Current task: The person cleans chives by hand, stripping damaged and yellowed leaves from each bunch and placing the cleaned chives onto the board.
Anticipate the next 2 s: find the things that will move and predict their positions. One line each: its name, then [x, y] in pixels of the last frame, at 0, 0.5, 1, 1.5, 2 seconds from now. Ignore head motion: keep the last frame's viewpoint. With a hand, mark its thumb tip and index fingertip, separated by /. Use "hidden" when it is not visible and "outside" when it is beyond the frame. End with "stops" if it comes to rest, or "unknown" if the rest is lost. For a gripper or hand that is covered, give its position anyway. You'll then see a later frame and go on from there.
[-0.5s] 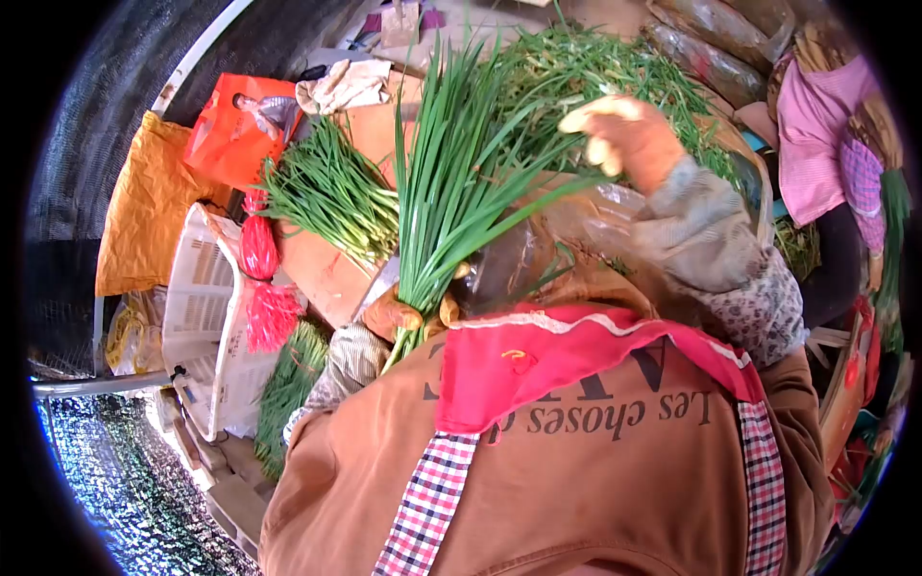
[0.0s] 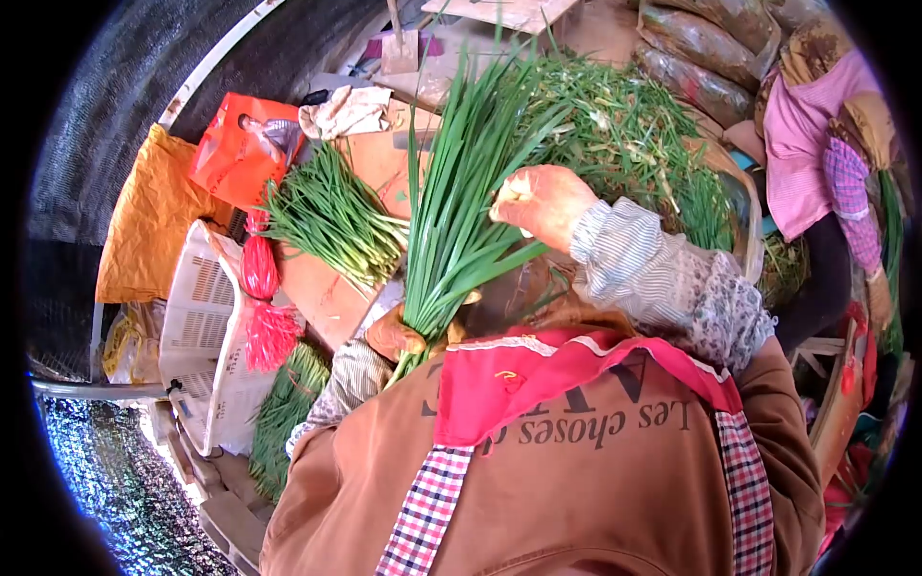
bunch of long green chives: hidden [405, 237] [274, 211] [285, 172] [297, 165]
right hand: [501, 210]/[510, 209] [664, 113]/[665, 107] [620, 178]/[617, 170] [376, 224]/[392, 218] [389, 177]/[391, 189]

